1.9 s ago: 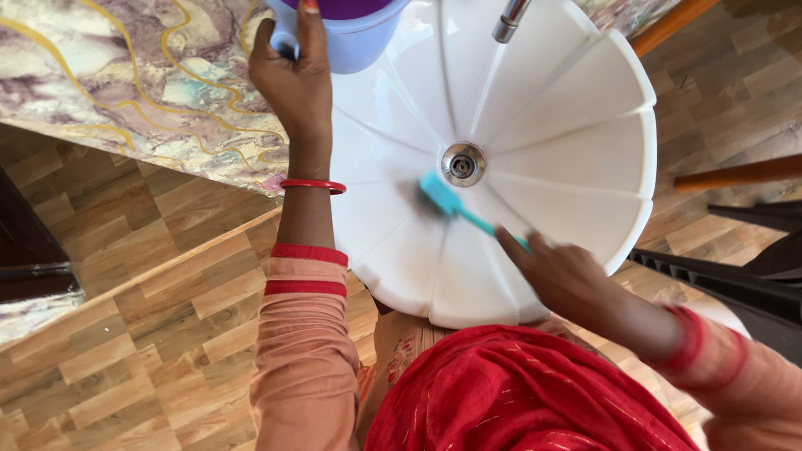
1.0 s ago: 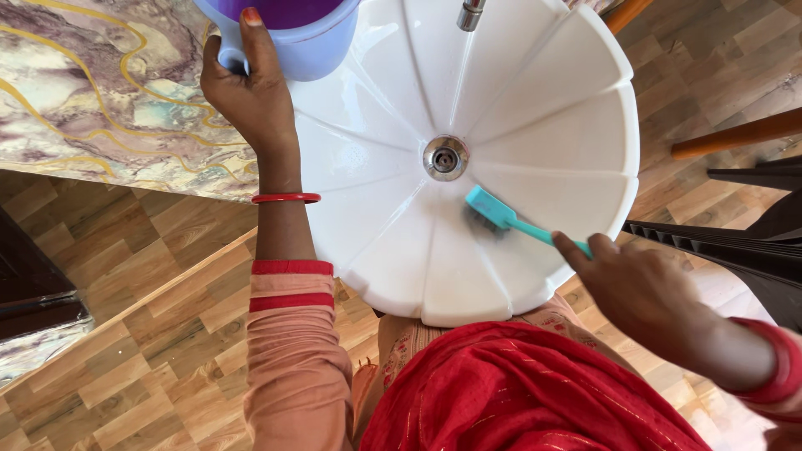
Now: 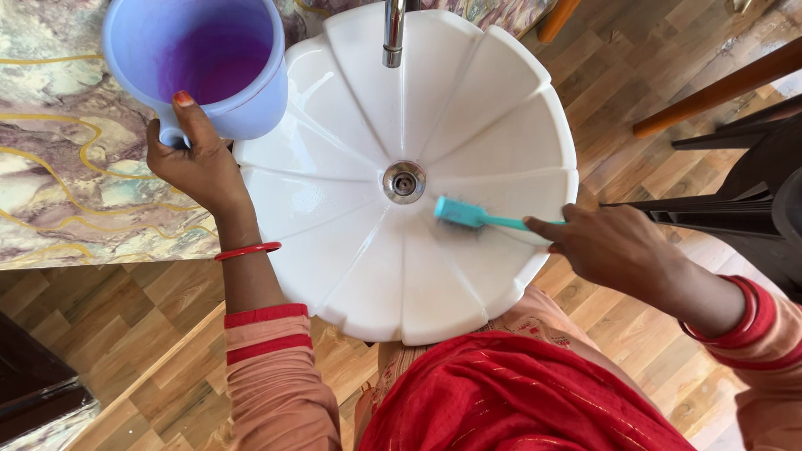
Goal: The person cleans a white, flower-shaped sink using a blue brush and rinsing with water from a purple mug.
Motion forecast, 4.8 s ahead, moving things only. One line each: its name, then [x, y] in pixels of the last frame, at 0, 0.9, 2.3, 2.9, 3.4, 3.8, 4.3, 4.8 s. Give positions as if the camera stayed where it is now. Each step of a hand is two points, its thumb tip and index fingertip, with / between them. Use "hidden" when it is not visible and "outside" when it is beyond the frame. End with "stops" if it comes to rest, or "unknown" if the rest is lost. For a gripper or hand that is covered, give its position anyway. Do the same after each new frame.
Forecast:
turquoise blue scrub brush: [486, 219] [445, 172] [392, 84] [404, 173] [366, 154] [383, 172] [338, 169] [336, 148]
left hand: [177, 95]/[193, 106] [186, 106]/[201, 126] [184, 97]/[201, 111] [192, 97]/[207, 120] [193, 101]/[212, 127] [197, 102]/[216, 130] stops
right hand: [548, 249]/[523, 217] [505, 201]/[481, 175] [458, 142]/[433, 120] [442, 217]/[424, 182] [404, 195]/[388, 164] [423, 224]/[403, 195] [397, 224]/[371, 190] [391, 213]/[365, 178]

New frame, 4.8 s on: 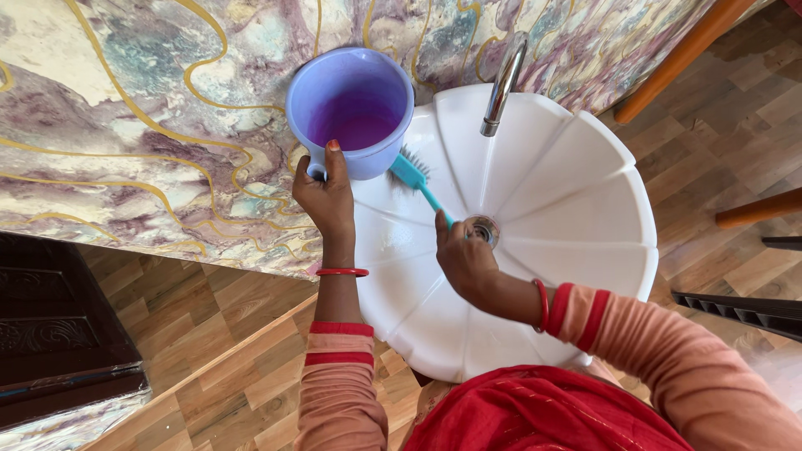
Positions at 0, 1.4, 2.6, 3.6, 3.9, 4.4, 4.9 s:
purple plastic mug: [351, 111] [357, 136] [339, 123] [340, 118] [342, 114] [340, 110] [342, 105]
turquoise blue scrub brush: [424, 188] [429, 293] [469, 274] [533, 281] [527, 243] [507, 234] [517, 207]
left hand: [334, 142]/[338, 162] [338, 140]/[333, 138] [327, 139]/[328, 139] [332, 135]/[332, 143] [330, 136]/[331, 151] stops
right hand: [463, 253]/[445, 217] [506, 332]/[466, 305] [515, 319]/[500, 294] [581, 320]/[573, 300] [596, 271]/[562, 247] [555, 266]/[535, 240] [556, 244]/[537, 216]

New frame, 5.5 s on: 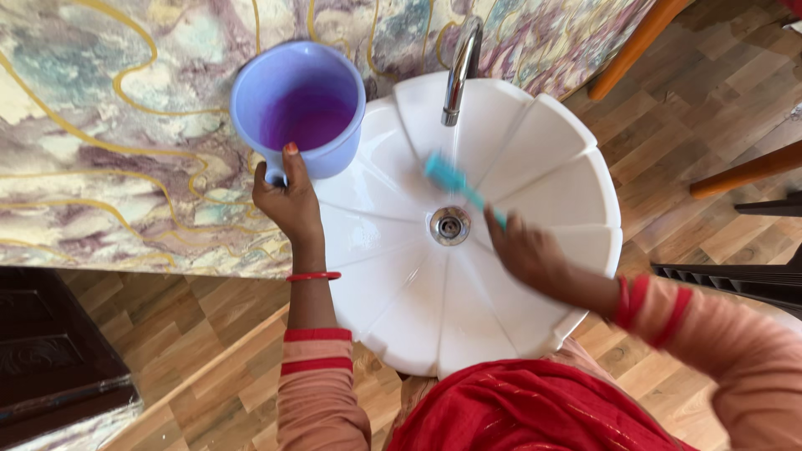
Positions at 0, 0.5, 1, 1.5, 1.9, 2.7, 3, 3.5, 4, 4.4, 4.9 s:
purple plastic mug: [298, 109] [299, 113] [299, 113] [301, 118] [305, 129] [304, 145] [300, 152] [292, 139] [288, 130] [292, 116] [292, 109]
turquoise blue scrub brush: [465, 189] [425, 156] [408, 172] [396, 236] [373, 255] [390, 268] [431, 304] [465, 288] [505, 285] [504, 267] [490, 257]
left hand: [289, 144]/[295, 164] [290, 148]/[295, 162] [292, 148]/[294, 163] [293, 146]/[291, 151] [294, 142]/[292, 153] [291, 141]/[295, 156] [288, 146]/[292, 149] [283, 141]/[288, 151] stops
right hand: [512, 224]/[491, 197] [465, 207]/[457, 174] [456, 218]/[433, 191] [446, 279]/[421, 250] [443, 294]/[411, 265] [454, 301]/[424, 276] [501, 335]/[461, 310] [533, 321]/[492, 296] [571, 325]/[538, 294] [564, 301]/[537, 272] [541, 288]/[520, 261]

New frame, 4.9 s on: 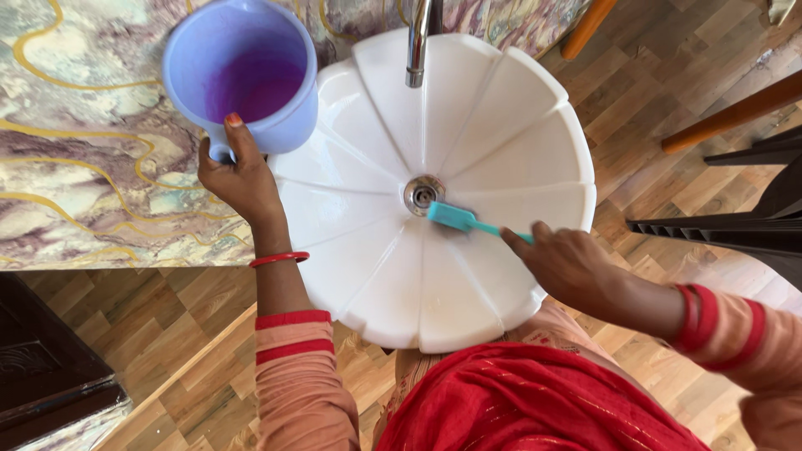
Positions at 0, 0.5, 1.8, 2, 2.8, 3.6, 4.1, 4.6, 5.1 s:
purple plastic mug: [242, 78] [238, 76] [243, 68] [244, 57] [243, 72] [241, 88] [241, 104] [229, 99] [232, 104]
turquoise blue scrub brush: [475, 223] [456, 218] [455, 106] [476, 186] [458, 129] [484, 241] [443, 269] [409, 254] [385, 247]
left hand: [230, 114]/[239, 126] [226, 117]/[240, 132] [226, 112]/[238, 127] [218, 106]/[235, 123] [223, 111]/[244, 130] [233, 118]/[240, 126] [233, 122]/[243, 130] [217, 124]/[233, 135] [220, 130]/[236, 144]
right hand: [530, 251]/[506, 225] [512, 255]/[487, 227] [489, 170]/[478, 135] [508, 238]/[495, 209] [507, 173]/[493, 140] [572, 261]/[527, 239] [539, 290]/[482, 263] [489, 281]/[446, 255] [455, 286]/[425, 256]

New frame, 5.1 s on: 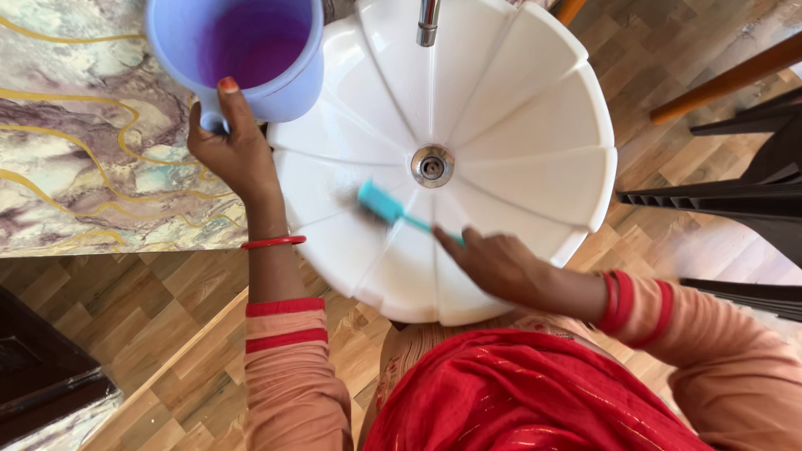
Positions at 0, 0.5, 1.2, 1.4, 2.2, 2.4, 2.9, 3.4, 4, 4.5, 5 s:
purple plastic mug: [238, 50] [240, 26] [234, 44] [240, 47] [234, 49] [228, 46] [233, 48] stops
turquoise blue scrub brush: [401, 214] [407, 206] [409, 160] [403, 214] [420, 175] [409, 136] [406, 134] [404, 125] [403, 141] [405, 170] [398, 196]
left hand: [226, 80]/[242, 98] [219, 76]/[229, 86] [217, 102]/[239, 124] [218, 107]/[242, 129] [211, 112]/[236, 135] [211, 113]/[237, 140] [219, 113]/[241, 133] stops
right hand: [475, 254]/[443, 224] [482, 249]/[448, 214] [449, 212]/[437, 177] [451, 260]/[432, 229] [456, 228]/[443, 191] [446, 192]/[435, 158] [436, 192]/[431, 154] [443, 188]/[433, 151] [441, 189]/[425, 158] [438, 219]/[422, 187] [435, 252]/[419, 213]

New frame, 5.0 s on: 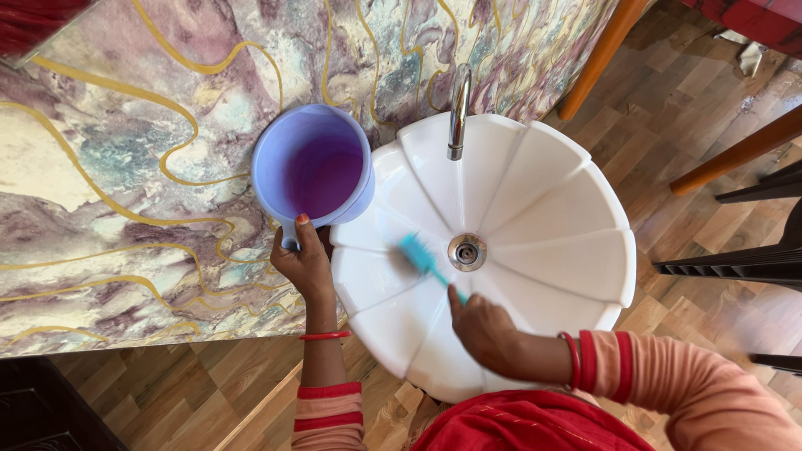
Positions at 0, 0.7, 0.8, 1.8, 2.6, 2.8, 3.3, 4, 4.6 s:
purple plastic mug: [312, 167] [310, 170] [311, 169] [313, 167] [310, 164] [310, 163] [295, 154] [313, 165] [308, 173]
turquoise blue scrub brush: [434, 269] [431, 208] [434, 227] [435, 261] [442, 255] [430, 234] [430, 198] [446, 290] [463, 281]
left hand: [300, 215]/[313, 230] [301, 218]/[313, 233] [300, 217]/[313, 233] [300, 213]/[312, 222] [299, 212]/[313, 225] [298, 211]/[310, 224] [289, 207]/[303, 218] [305, 209]/[314, 213] [299, 202]/[308, 208]
right hand: [471, 319]/[454, 284] [468, 270]/[457, 236] [469, 281]/[459, 246] [482, 315]/[463, 279] [477, 297]/[459, 266] [467, 274]/[456, 246] [473, 250]/[459, 216] [514, 334]/[482, 300] [517, 323]/[492, 293]

